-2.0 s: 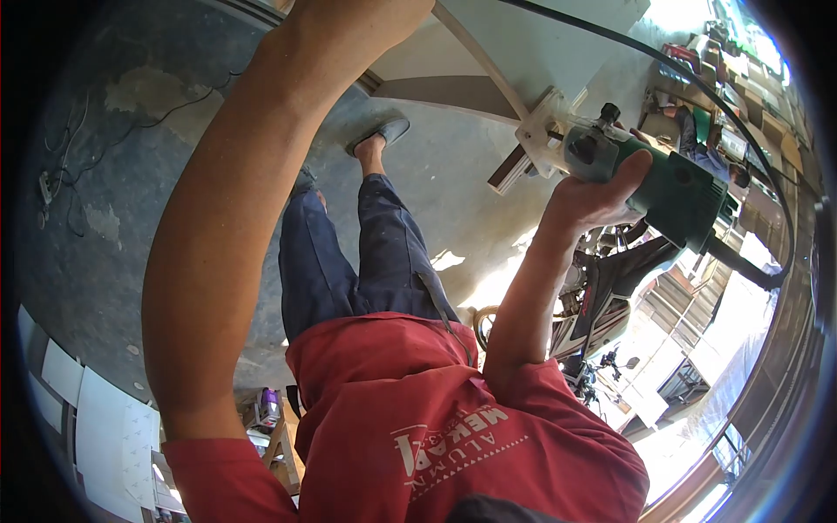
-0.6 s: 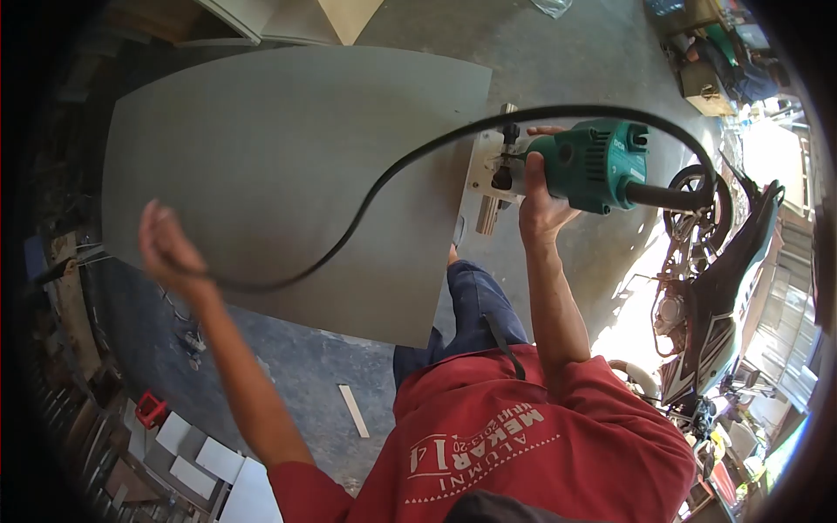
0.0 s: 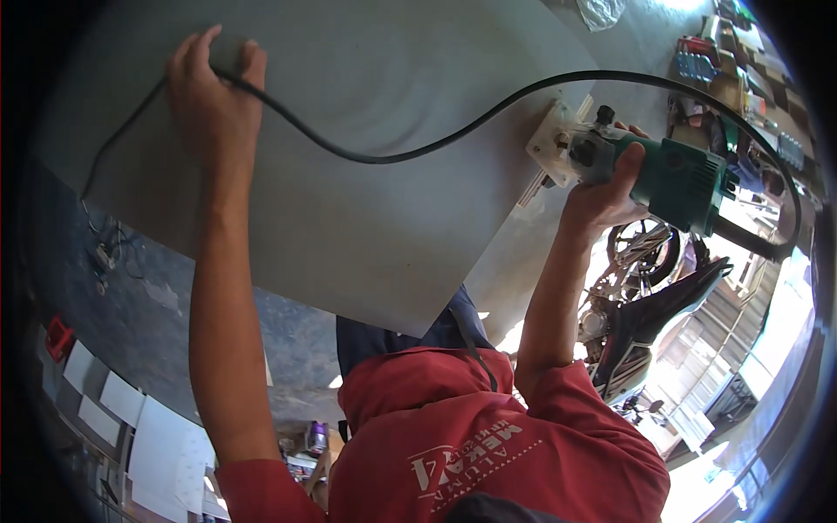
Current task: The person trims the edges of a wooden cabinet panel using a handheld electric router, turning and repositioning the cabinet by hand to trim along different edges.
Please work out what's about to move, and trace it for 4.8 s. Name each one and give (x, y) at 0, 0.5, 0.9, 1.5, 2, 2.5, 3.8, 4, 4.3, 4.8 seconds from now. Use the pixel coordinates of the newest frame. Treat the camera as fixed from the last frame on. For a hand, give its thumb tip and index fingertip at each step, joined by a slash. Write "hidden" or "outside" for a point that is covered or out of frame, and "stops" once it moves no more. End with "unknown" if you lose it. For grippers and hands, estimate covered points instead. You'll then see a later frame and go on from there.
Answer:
green corded electric trim router: (654, 175) (654, 156) (661, 138) (660, 116) (670, 99) (672, 93) (542, 413) (540, 406) (575, 382) (603, 357)
left hand: (251, 43)/(217, 27) (240, 50)/(213, 30) (247, 43)/(218, 28) (246, 68)/(208, 51) (247, 61)/(208, 42) (250, 60)/(210, 45) (464, 434)/(485, 410) (534, 450)/(554, 430) (557, 393)/(569, 364) (539, 145)/(546, 112)
right hand: (636, 142)/(643, 133) (643, 130)/(648, 121) (647, 111)/(667, 107) (652, 89)/(653, 86) (661, 73)/(668, 76) (662, 68)/(674, 70) (531, 409)/(568, 407) (533, 404)/(566, 399) (571, 379)/(597, 368) (597, 360)/(619, 342)

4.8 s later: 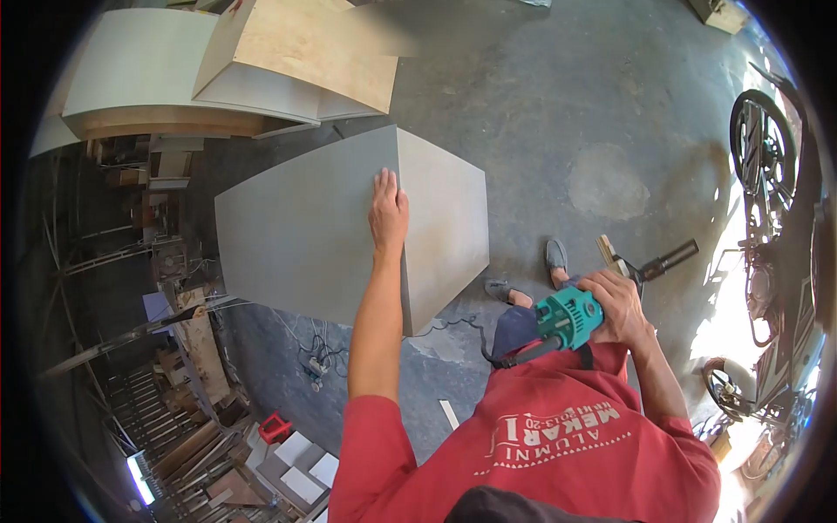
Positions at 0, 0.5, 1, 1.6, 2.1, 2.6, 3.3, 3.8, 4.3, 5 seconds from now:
green corded electric trim router: (579, 312) (606, 314) (513, 191) (359, 63) (348, 71) (348, 93) (342, 103) (299, 123) (342, 102) (302, 123)
left hand: (401, 191)/(392, 173) (391, 125)/(388, 128) (449, 347)/(459, 365) (303, 301)/(294, 301) (368, 213)/(352, 238) (358, 211)/(345, 237) unknown
right hand: (587, 321)/(582, 285) (610, 326)/(613, 288) (525, 205)/(495, 166) (372, 91)/(353, 77) (368, 97)/(344, 98) (350, 114)/(339, 106) (345, 125)/(336, 119) (305, 143)/(297, 135) (349, 125)/(339, 120) (306, 143)/(300, 133)

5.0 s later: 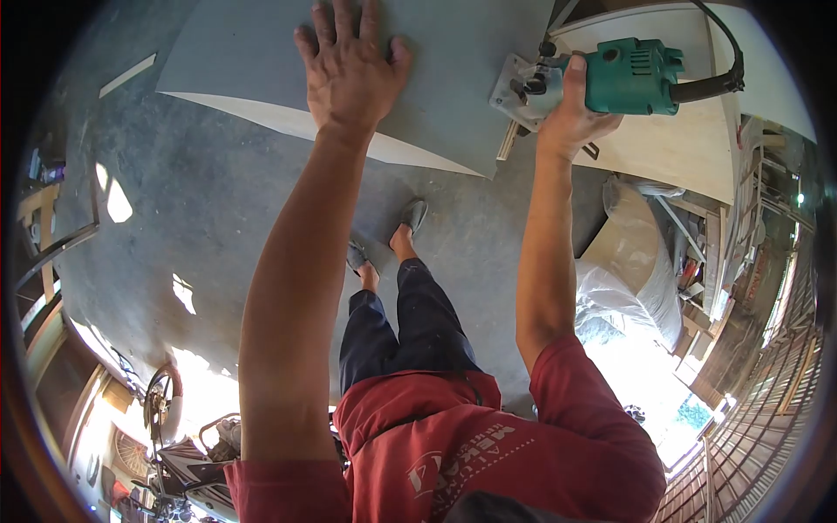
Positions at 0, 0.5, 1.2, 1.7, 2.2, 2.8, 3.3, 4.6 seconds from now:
green corded electric trim router: (607, 81) (589, 162) (594, 150) (578, 203) (561, 261) (570, 229) (589, 158) outside
left hand: (397, 37)/outside (397, 36)/outside (396, 37)/outside (397, 40)/outside (484, 138)/(490, 89) (419, 56)/(421, 29) (388, 18)/outside (384, 17)/outside
right hand: (573, 56)/(594, 62) (545, 136)/(569, 124) (556, 125)/(583, 112) (522, 180)/(538, 162) (521, 259)/(557, 231) (541, 226)/(572, 198) (536, 136)/(561, 126) outside

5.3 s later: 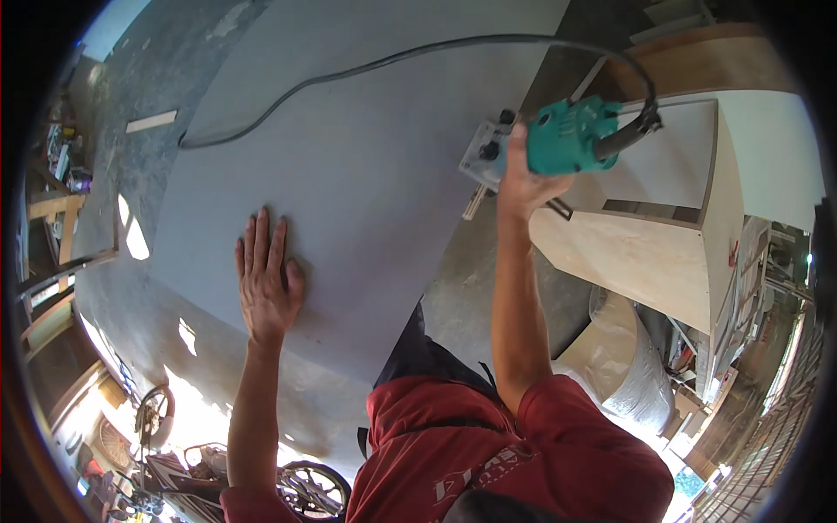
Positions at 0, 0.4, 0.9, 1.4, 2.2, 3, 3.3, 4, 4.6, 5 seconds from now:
green corded electric trim router: (552, 141) (477, 206) (533, 131) (552, 83) (610, 83) (590, 156) (591, 154) (599, 155) (576, 118) (586, 74)
left hand: (287, 258)/(281, 216) (298, 260)/(289, 219) (300, 261)/(282, 219) (298, 259)/(281, 218) (379, 216)/(354, 165) (493, 144)/(499, 113) (510, 106)/(511, 73) (392, 82)/(382, 52) (391, 76)/(379, 47) (389, 75)/(379, 44)
right hand: (515, 126)/(554, 126) (476, 193)/(481, 177) (523, 131)/(561, 128) (527, 84)/(573, 86) (592, 81)/(613, 90) (578, 166)/(594, 158) (579, 161)/(593, 152) (555, 137)/(571, 129) (540, 98)/(560, 97) (554, 58)/(561, 60)

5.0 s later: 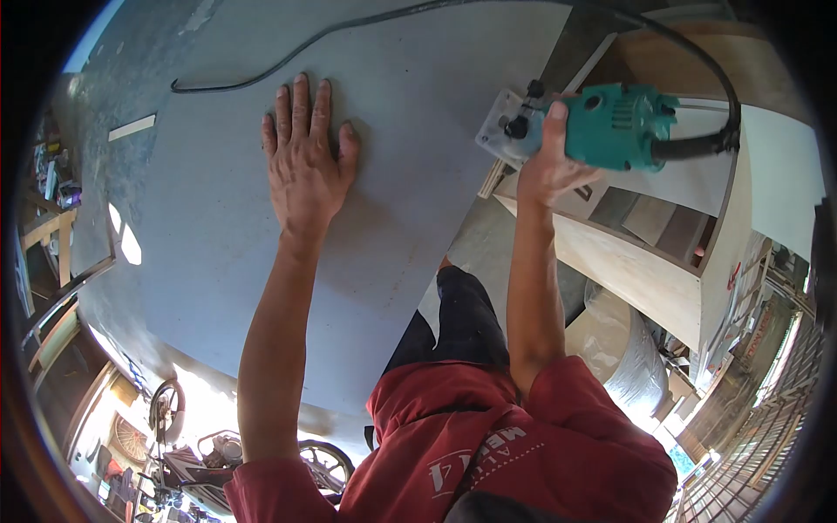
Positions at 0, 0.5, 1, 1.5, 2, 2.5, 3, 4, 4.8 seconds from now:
green corded electric trim router: (598, 127) (599, 115) (524, 274) (552, 241) (594, 139) (613, 77) (621, 20) outside outside
right hand: (557, 102)/(567, 100) (549, 89)/(585, 90) (470, 246)/(506, 213) (490, 224)/(523, 201) (545, 114)/(564, 108) (572, 51)/(588, 50) (593, 0)/(600, 4) outside outside

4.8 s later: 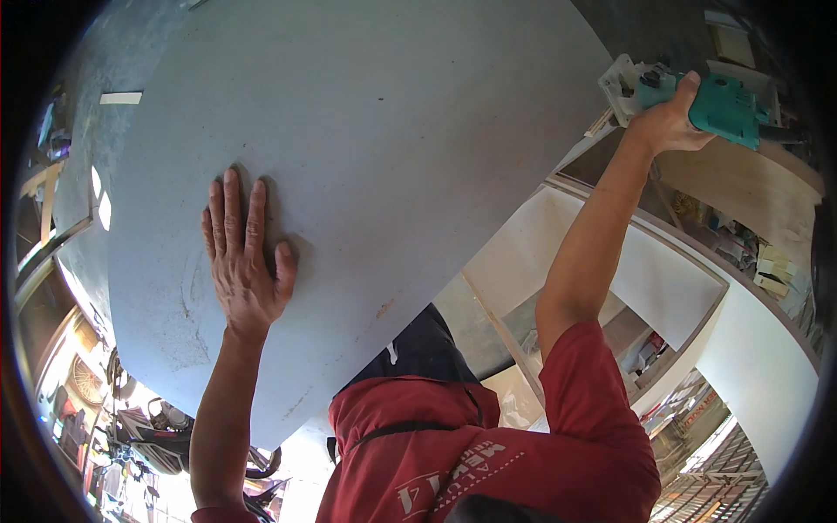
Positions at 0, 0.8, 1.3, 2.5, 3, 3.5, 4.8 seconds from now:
green corded electric trim router: (700, 102) (706, 182) (451, 386) (406, 447) (405, 452) (321, 489) (81, 392)
left hand: (279, 238)/(261, 180) (284, 237)/(265, 181) (325, 304)/(302, 242) (326, 437)/(322, 417) (332, 437)/(330, 425) (300, 427)/(297, 418) (108, 371)/(104, 352)
right hand: (691, 75)/(707, 88) (697, 158)/(711, 162) (439, 402)/(469, 374) (406, 453)/(421, 444) (403, 460)/(413, 447) (324, 490)/(324, 490) (92, 400)/(71, 387)

